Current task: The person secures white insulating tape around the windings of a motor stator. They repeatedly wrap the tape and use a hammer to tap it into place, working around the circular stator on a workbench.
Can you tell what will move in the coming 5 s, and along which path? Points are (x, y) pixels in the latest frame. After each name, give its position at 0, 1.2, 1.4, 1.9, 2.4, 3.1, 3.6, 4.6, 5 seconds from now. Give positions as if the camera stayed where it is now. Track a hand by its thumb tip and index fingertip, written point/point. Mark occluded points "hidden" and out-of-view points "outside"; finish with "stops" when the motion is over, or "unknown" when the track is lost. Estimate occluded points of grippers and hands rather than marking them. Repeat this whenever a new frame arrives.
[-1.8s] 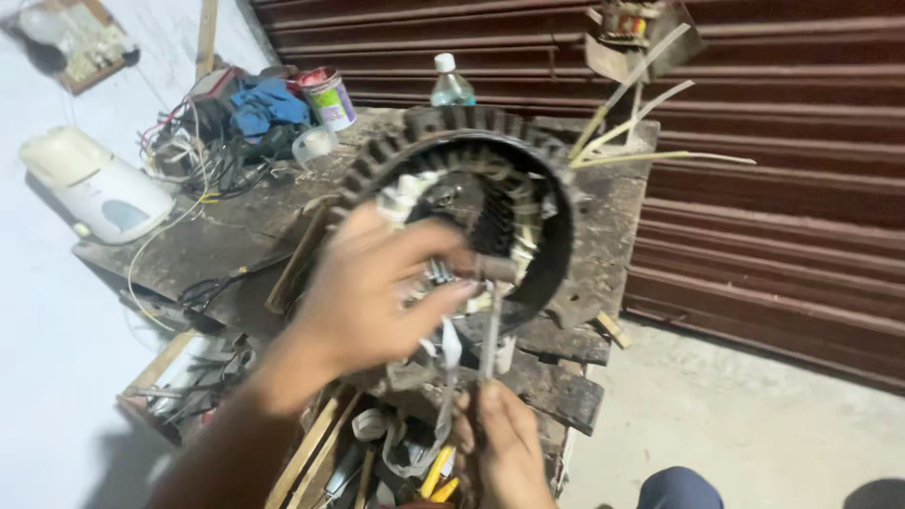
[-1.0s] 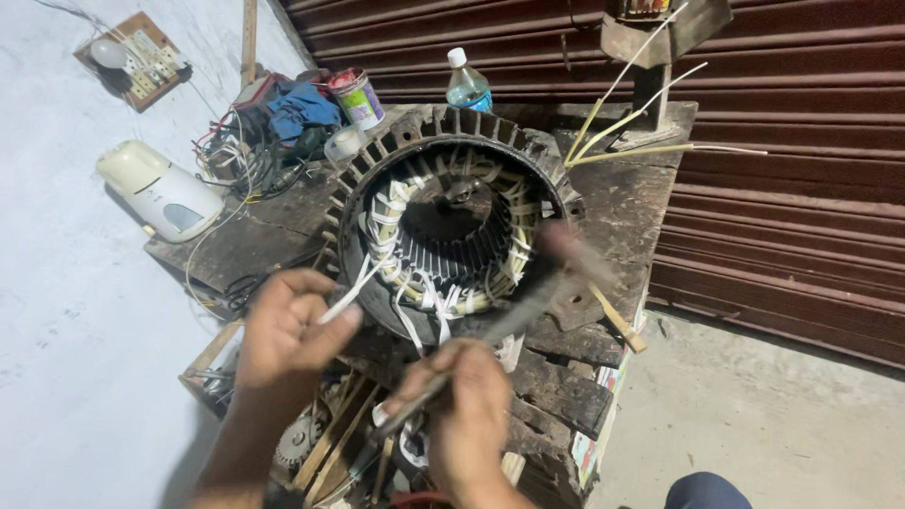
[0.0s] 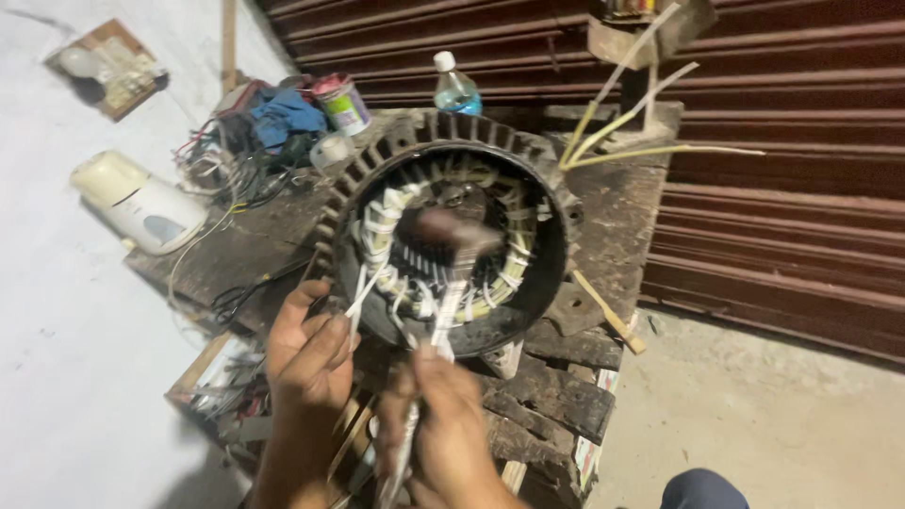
hammer with red-tipped head: (448, 308) (440, 312) (536, 321) (426, 311) (444, 314) (632, 250) (620, 293) stops
white insulating tape: (356, 304) (363, 298) (367, 291) (363, 294) (357, 299) (384, 323) (351, 308) (361, 304) (357, 298)
left hand: (339, 319)/(326, 280) (342, 318)/(332, 281) (346, 314)/(337, 281) (346, 315)/(333, 280) (340, 315)/(330, 277) (393, 361)/(389, 322) (392, 375)/(390, 345) (389, 375)/(388, 352) (371, 356)/(372, 342)
right hand: (431, 339)/(406, 384) (450, 320)/(423, 380) (478, 336)/(447, 368) (435, 336)/(413, 389) (462, 348)/(440, 409) (629, 246)/(638, 241) (399, 273)/(392, 250) (403, 273)/(399, 253) (399, 270)/(402, 258)

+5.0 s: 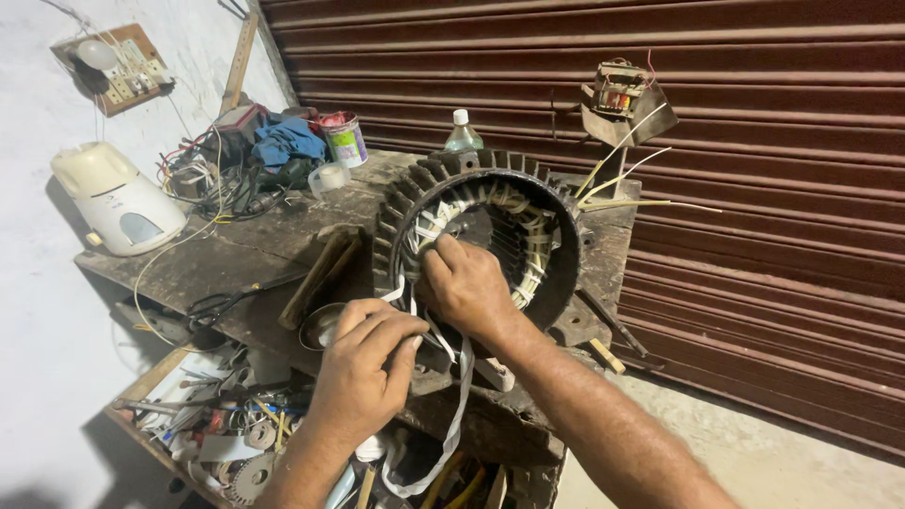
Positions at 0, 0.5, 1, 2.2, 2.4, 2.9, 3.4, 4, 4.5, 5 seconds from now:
hammer with red-tipped head: (604, 314) (604, 314) (604, 314) (604, 314) (604, 314) (604, 314) (596, 296) (641, 398) (483, 344) (483, 344)
white insulating tape: (397, 293) (396, 294) (418, 316) (455, 253) (455, 264) (442, 262) (505, 240) (461, 323) (453, 335) (444, 332)
left hand: (414, 339)/(419, 325) (410, 342)/(414, 326) (421, 333)/(426, 304) (419, 270)/(430, 234) (414, 265)/(422, 233) (445, 298)/(451, 284) (493, 251)/(489, 251) (511, 256)/(482, 258) (504, 246)/(465, 261) (501, 244)/(466, 258)
right hand: (426, 278)/(434, 265) (429, 268)/(446, 265) (430, 264)/(439, 259) (467, 280)/(472, 276) (480, 275)/(477, 286) (479, 300)/(471, 272) (612, 314)/(638, 301) (594, 418)/(586, 416) (513, 407)/(514, 372) (505, 393)/(509, 362)

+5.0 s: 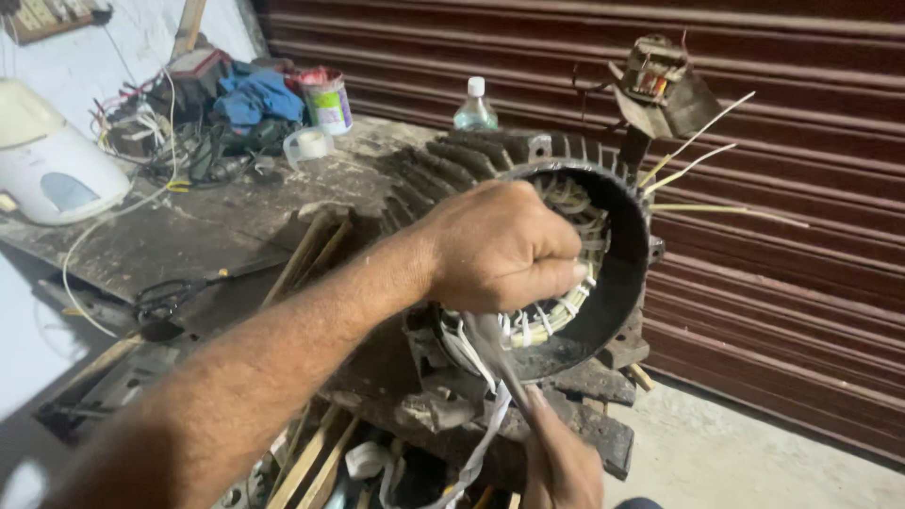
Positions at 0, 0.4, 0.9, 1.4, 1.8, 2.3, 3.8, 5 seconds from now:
hammer with red-tipped head: (506, 370) (497, 363) (567, 361) (489, 367) (489, 375) (527, 348) (690, 374) (690, 374)
white insulating tape: (492, 389) (472, 377) (423, 264) (404, 250) (407, 243) (404, 247) (443, 357) (424, 348)
left hand: (573, 274)/(520, 287) (568, 269)/(510, 287) (385, 272)/(405, 290) (343, 249)/(360, 278) (348, 244)/(367, 271) (344, 243)/(366, 271) (471, 394)/(477, 378) (463, 382)/(471, 367)
right hand: (532, 431)/(539, 396) (525, 449)/(524, 405) (533, 438)/(488, 457) (494, 436)/(458, 469) (479, 439)/(459, 478) (491, 402)/(459, 445) (470, 287)/(477, 276) (454, 279)/(463, 276)

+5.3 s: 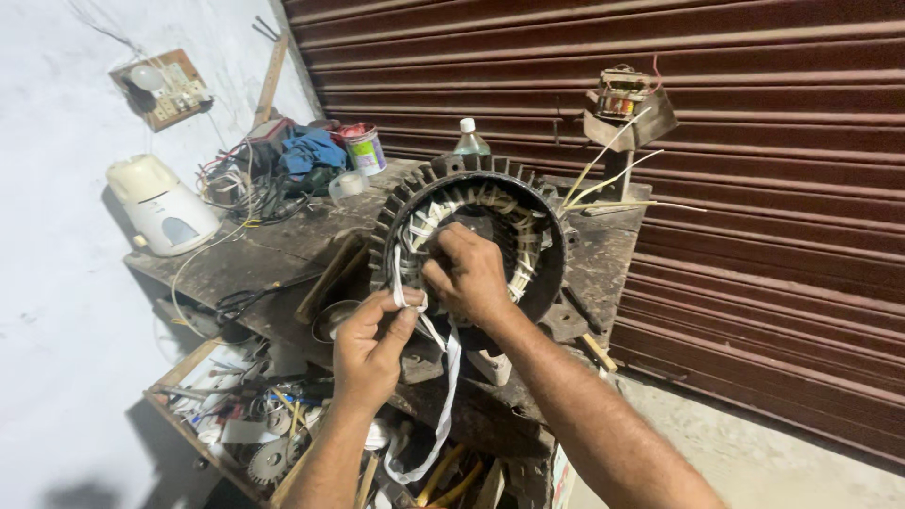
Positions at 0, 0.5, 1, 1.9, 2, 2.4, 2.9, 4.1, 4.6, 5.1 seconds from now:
hammer with red-tipped head: (583, 311) hidden hidden hidden hidden hidden hidden (609, 266) (467, 329) (472, 302)
white insulating tape: (399, 291) (414, 273) (449, 227) (441, 218) (443, 212) (440, 231) (430, 236) (439, 193) (426, 185) (420, 177)
left hand: (411, 312)/(418, 300) (440, 306)/(410, 274) (494, 289)/(472, 247) (493, 297)/(441, 245) (499, 302)/(442, 249) (497, 295)/(436, 244) (469, 283)/(461, 254) (430, 200)/(442, 196) (418, 197)/(430, 191) (411, 186)/(424, 182)
right hand: (428, 263)/(440, 254) (447, 264)/(446, 239) (476, 246)/(478, 242) (475, 222)/(481, 225) (479, 208)/(484, 216) (480, 248)/(490, 257) (463, 252)/(473, 262) (628, 291)/(630, 294) (492, 365)/(488, 323) (499, 353)/(490, 311)

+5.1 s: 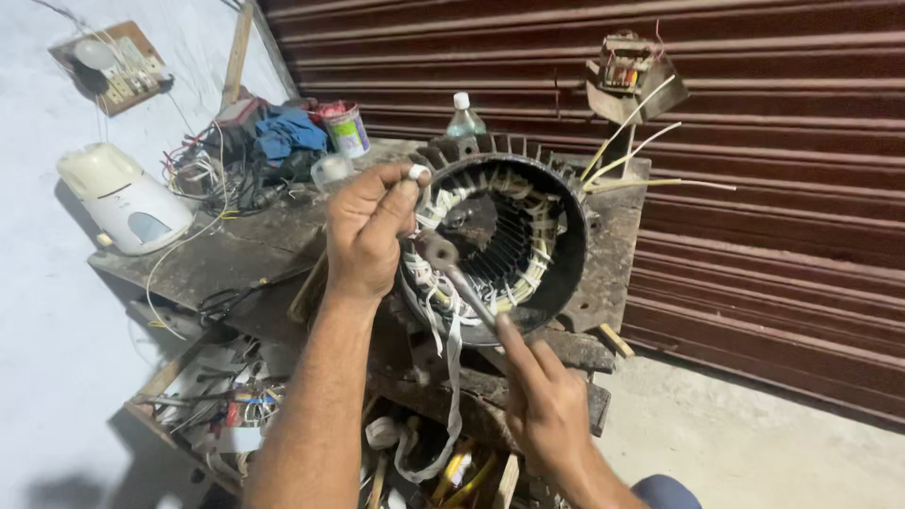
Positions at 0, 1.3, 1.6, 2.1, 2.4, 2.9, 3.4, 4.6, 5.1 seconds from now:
hammer with red-tipped head: (479, 307) (477, 300) (581, 323) (444, 299) (516, 327) (465, 305) (655, 267) (607, 303) (607, 303)
white insulating tape: (419, 174) (416, 183) (410, 180) (405, 179) (402, 183) (410, 187) (422, 187) (390, 276) (395, 275)
left hand: (409, 185)/(423, 179) (389, 189)/(405, 180) (385, 183)/(399, 177) (381, 185)/(398, 179) (379, 190)/(393, 184) (385, 192)/(398, 180) (418, 198)/(430, 190) (402, 306)/(406, 297) (404, 302)/(397, 286)
right hand: (513, 363)/(503, 319) (464, 322)/(432, 350) (517, 341)/(468, 360) (457, 339)/(427, 379) (465, 342)/(441, 363) (462, 343)/(442, 396) (655, 305)/(661, 307) (435, 232)/(439, 230) (435, 244)/(443, 236)

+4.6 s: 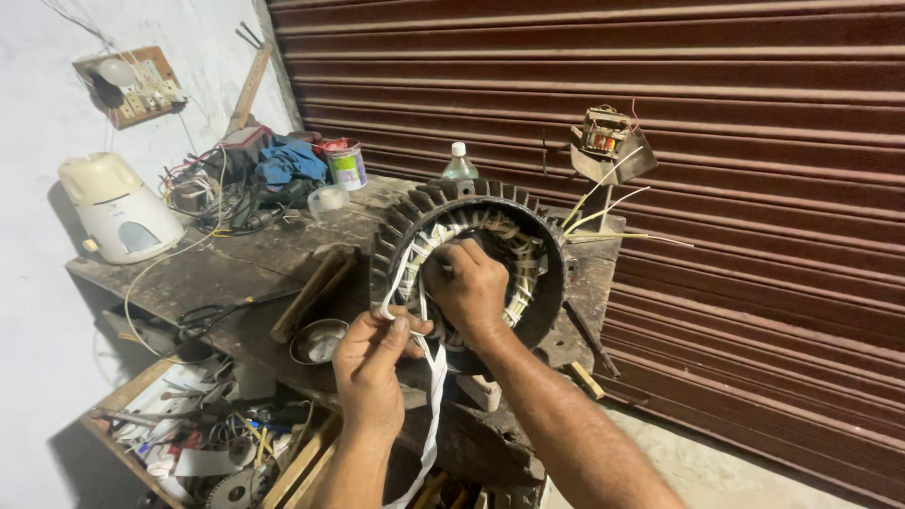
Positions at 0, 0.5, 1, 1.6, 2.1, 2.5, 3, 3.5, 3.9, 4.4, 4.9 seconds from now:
hammer with red-tipped head: (587, 334) (587, 334) hidden hidden hidden hidden hidden (582, 320) (617, 306) (515, 310) (508, 311)
white insulating tape: (392, 294) (397, 292) (431, 276) (450, 244) (467, 227) (475, 247) (479, 232) (475, 268) (460, 263) (465, 266) (470, 271)
left hand: (401, 322)/(405, 314) (404, 317)/(398, 303) (475, 340)/(451, 298) (468, 315)/(456, 275) (460, 323)/(445, 284) (474, 323)/(471, 272) (468, 300)/(472, 296) (488, 306)/(505, 301) (477, 314)/(491, 305) (485, 314)/(486, 314) (492, 328)/(495, 327)
right hand: (436, 258)/(441, 256) (436, 268)/(444, 261) (464, 276)/(457, 266) (476, 246)/(478, 255) (506, 217)/(515, 238) (508, 256)/(510, 275) (512, 234)/(499, 241) (595, 343)/(588, 327) (626, 329)/(634, 317) (543, 307)/(536, 292) (533, 314)/(532, 288)

